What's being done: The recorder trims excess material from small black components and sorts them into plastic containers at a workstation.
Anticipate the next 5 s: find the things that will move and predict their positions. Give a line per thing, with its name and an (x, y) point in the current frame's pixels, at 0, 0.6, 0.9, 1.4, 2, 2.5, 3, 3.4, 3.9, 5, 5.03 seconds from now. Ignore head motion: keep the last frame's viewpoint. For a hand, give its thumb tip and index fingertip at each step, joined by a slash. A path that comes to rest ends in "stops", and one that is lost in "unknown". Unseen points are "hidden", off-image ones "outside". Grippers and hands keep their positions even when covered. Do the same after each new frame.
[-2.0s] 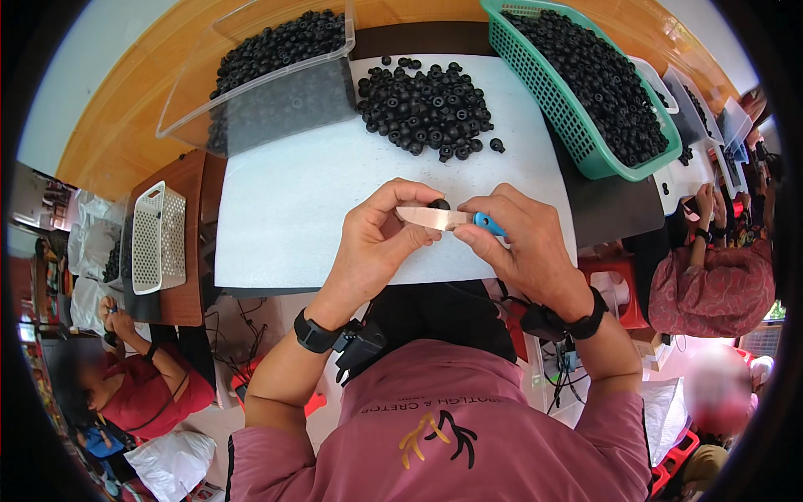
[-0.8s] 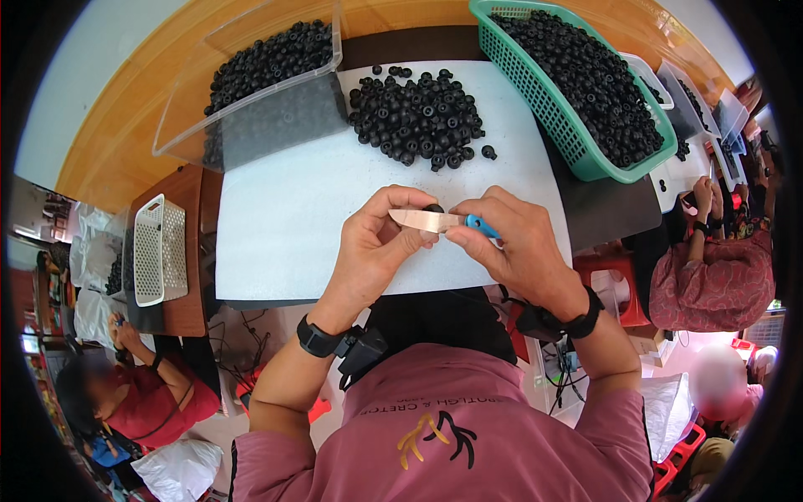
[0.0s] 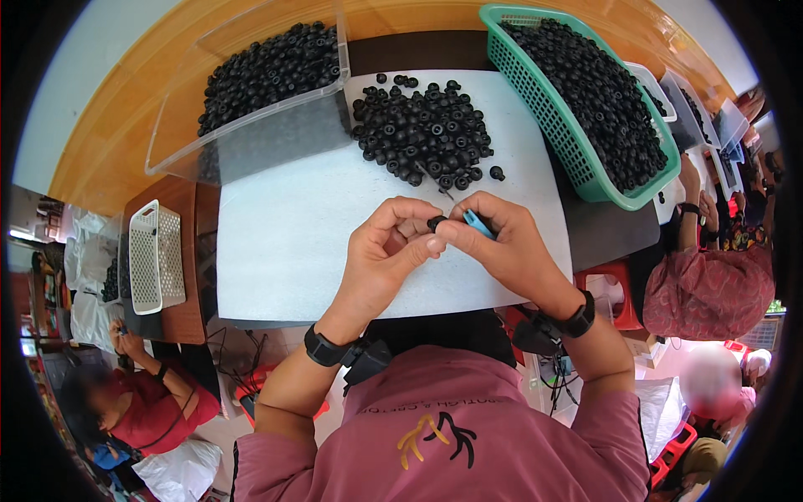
blue-handled knife: (459, 207) (451, 216) (450, 220) (452, 224) (453, 224) (452, 230) (457, 203) (457, 193) (457, 225) (458, 206) (457, 204)
small black round component: (437, 223) (422, 210) (423, 210) (429, 214) (431, 215) (432, 219) (434, 223) (428, 220) (430, 212) (437, 235) (436, 234)
left hand: (438, 242)/(435, 213) (419, 224)/(421, 201) (418, 224)/(422, 201) (426, 230)/(429, 205) (429, 230)/(431, 205) (430, 234)/(431, 207) (434, 241)/(435, 212) (431, 237)/(429, 209) (426, 228)/(428, 206) (434, 245)/(435, 220) (434, 244)/(435, 219)
right hand: (444, 231)/(453, 233) (445, 238)/(457, 221) (446, 241)/(461, 216) (448, 244)/(465, 220) (449, 246)/(466, 221) (447, 251)/(465, 225) (444, 231)/(454, 227) (443, 220)/(442, 226) (452, 247)/(469, 226) (444, 235)/(451, 239) (445, 232)/(449, 237)

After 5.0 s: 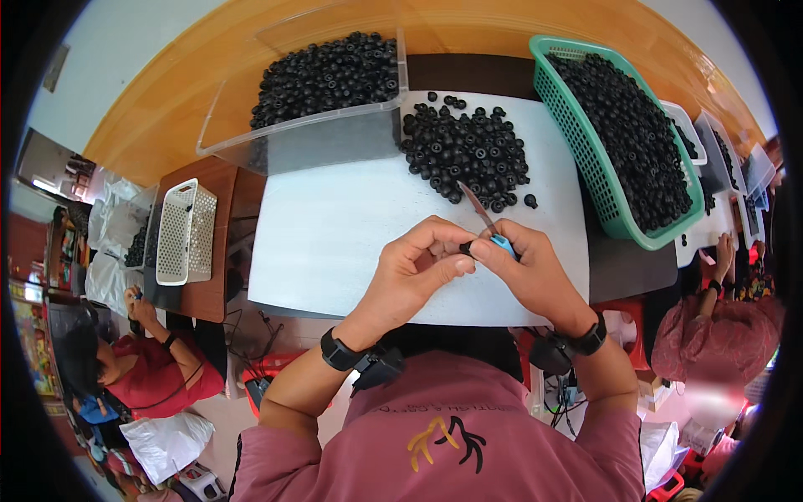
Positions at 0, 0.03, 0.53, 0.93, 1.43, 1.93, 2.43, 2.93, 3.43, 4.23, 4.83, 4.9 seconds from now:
blue-handled knife: (489, 225) (488, 222) (555, 201) (547, 216) (535, 212) (511, 211) (511, 204) (505, 201) (497, 205) (485, 244) stops
small black round component: hidden hidden hidden hidden (486, 210) (479, 234) (472, 239) (466, 235) (463, 233) (466, 230) stops
left hand: (463, 258)/(467, 234) (464, 257)/(467, 234) (341, 94)/(329, 68) (474, 214)/(473, 204) (475, 221)/(478, 207) (474, 249)/(474, 228) (470, 255)/(471, 228) (463, 251)/(466, 224) (459, 249)/(463, 224) (460, 245)/(464, 220) stops
right hand: (474, 249)/(479, 254) (474, 247)/(477, 252) (540, 216)/(530, 230) (536, 232)/(528, 244) (523, 230)/(513, 237) (493, 232)/(484, 230) (486, 234)/(485, 231) (482, 232)/(479, 229) (479, 233)/(478, 229) (483, 262)/(492, 239) stops

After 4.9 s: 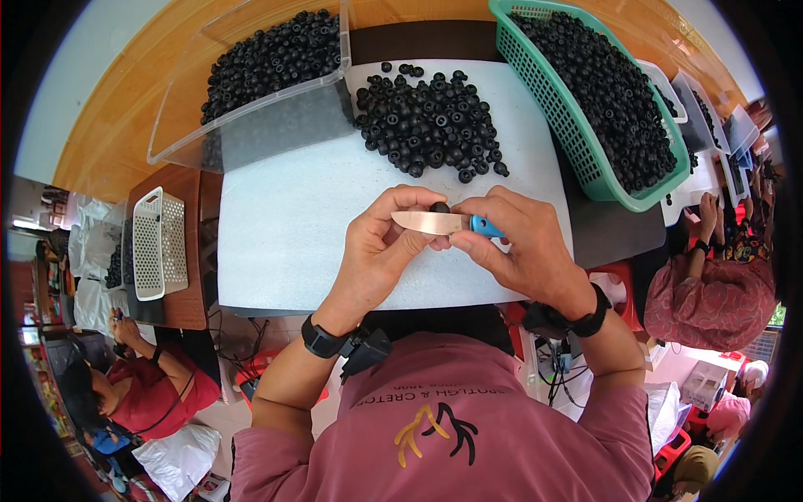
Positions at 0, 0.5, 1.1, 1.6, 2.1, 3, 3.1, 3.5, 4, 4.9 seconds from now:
blue-handled knife: (458, 223) (460, 227) (460, 229) (469, 213) (462, 190) (463, 184) (460, 191) (451, 218) (453, 217) (462, 214)
left hand: (433, 225)/(438, 196) (436, 228)/(440, 196) (434, 234)/(442, 200) (433, 235)/(440, 202) (437, 230)/(436, 202) (431, 228)/(432, 201) (428, 223)/(429, 201) (422, 221)/(421, 194) (428, 228)/(427, 197) (437, 236)/(438, 207)
right hand: (454, 247)/(465, 217) (455, 248)/(466, 217) (455, 252)/(468, 219) (465, 229)/(477, 206) (451, 217)/(451, 213) (451, 208)/(448, 219) (447, 217)/(449, 214) (446, 239)/(461, 216) (448, 240)/(462, 214) (456, 238)/(468, 217)

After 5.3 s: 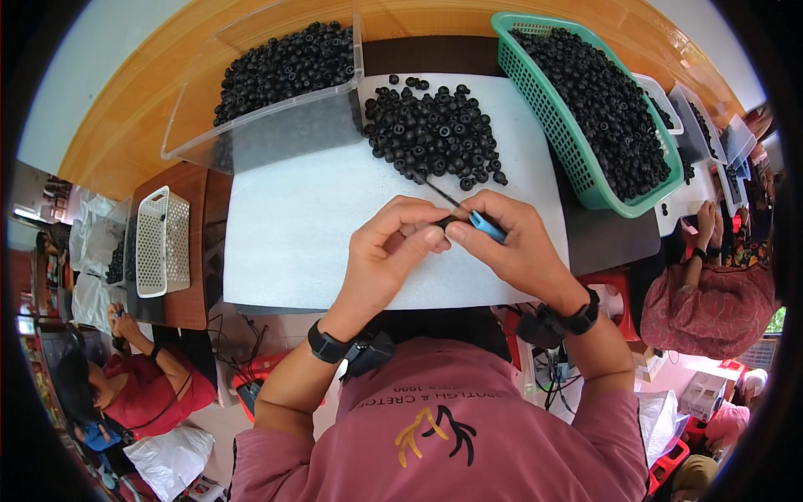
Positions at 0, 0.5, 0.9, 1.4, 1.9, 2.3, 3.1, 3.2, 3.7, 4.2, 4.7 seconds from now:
blue-handled knife: (463, 210) (470, 200) (476, 189) (484, 186) (460, 227) (459, 230) (505, 187) (504, 187) (498, 190) (489, 183) (483, 185)
small black round component: hidden hidden hidden hidden hidden hidden hidden hidden (433, 183) (448, 204) (447, 214)
left hand: (441, 236)/(441, 218) (441, 234)/(440, 211) (447, 232)/(446, 210) (445, 243)/(449, 217) (434, 231)/(438, 204) (435, 238)/(441, 214) (417, 179)/(406, 171) (424, 182)/(412, 171) (429, 190)/(428, 180) (447, 214)/(448, 196) (447, 227)/(443, 204)
right hand: (454, 235)/(461, 226) (457, 231)/(455, 220) (460, 219)/(457, 209) (463, 221)/(460, 218) (458, 246)/(467, 227) (462, 239)/(469, 219) (503, 195)/(482, 199) (503, 198)/(481, 202) (495, 200)/(474, 208) (476, 197)/(460, 198) (459, 218)/(453, 205)

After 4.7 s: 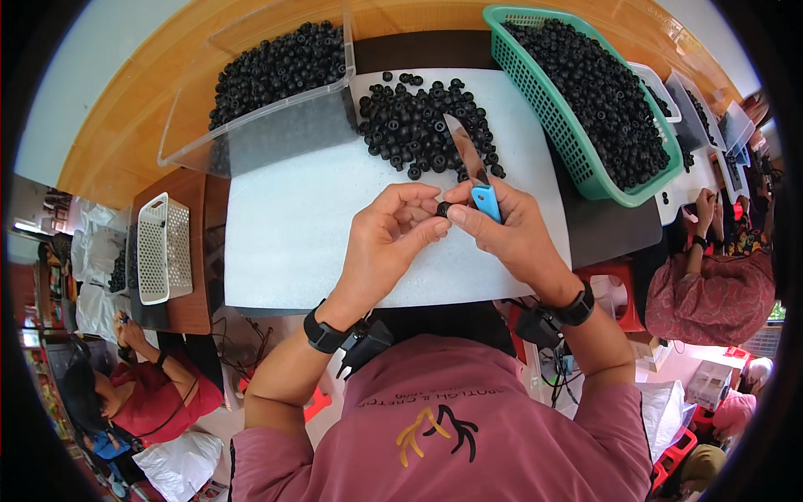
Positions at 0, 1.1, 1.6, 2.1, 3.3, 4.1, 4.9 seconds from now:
blue-handled knife: (479, 179) (454, 218) (452, 225) (456, 195) (479, 175) (497, 182) (476, 181)
small black round component: hidden hidden hidden hidden hidden (418, 176) (442, 205)
left hand: (444, 223)/(440, 200) (431, 227)/(430, 196) (425, 232)/(427, 202) (432, 231)/(434, 207) (337, 130)/(331, 104) (414, 183)/(413, 167) (443, 219)/(448, 198)
right hand: (456, 213)/(450, 201) (457, 235)/(462, 216) (459, 240)/(463, 213) (442, 228)/(451, 231) (468, 197)/(458, 214) (488, 200)/(475, 215) (457, 202)/(446, 203)

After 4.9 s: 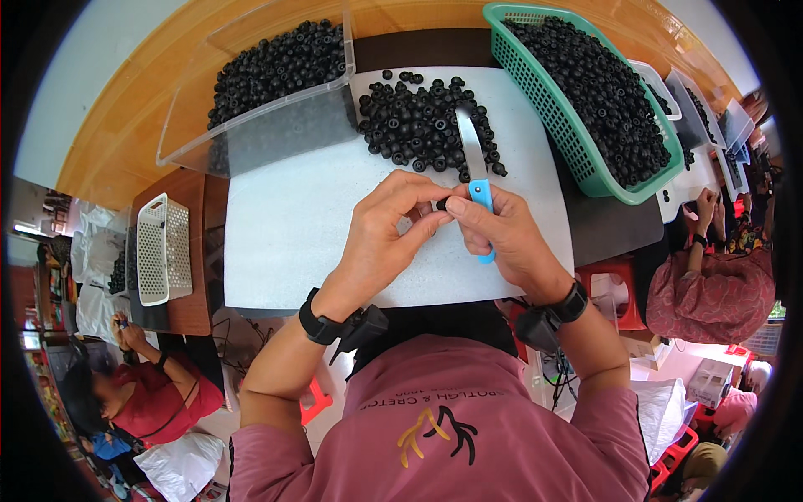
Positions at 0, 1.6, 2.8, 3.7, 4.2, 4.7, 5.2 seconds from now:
blue-handled knife: (478, 178) (451, 221) (453, 204) (449, 221) (450, 188) (486, 177) (491, 186)
small black round component: (444, 203) (430, 208) (430, 208) (429, 207) (433, 218) (298, 65) hidden
small black round component: (427, 176) (427, 176) (427, 176) (427, 176) (427, 176) (427, 176) (426, 229)
left hand: (445, 217)/(450, 196) (427, 227)/(426, 198) (426, 221)/(428, 197) (425, 225)/(425, 196) (428, 230)/(431, 205) (291, 93)/(308, 80) (417, 238)/(429, 220)
right hand: (459, 200)/(448, 202) (454, 240)/(465, 215) (448, 229)/(454, 222) (450, 237)/(467, 218) (440, 224)/(449, 212) (465, 203)/(468, 216) (477, 208)/(481, 219)

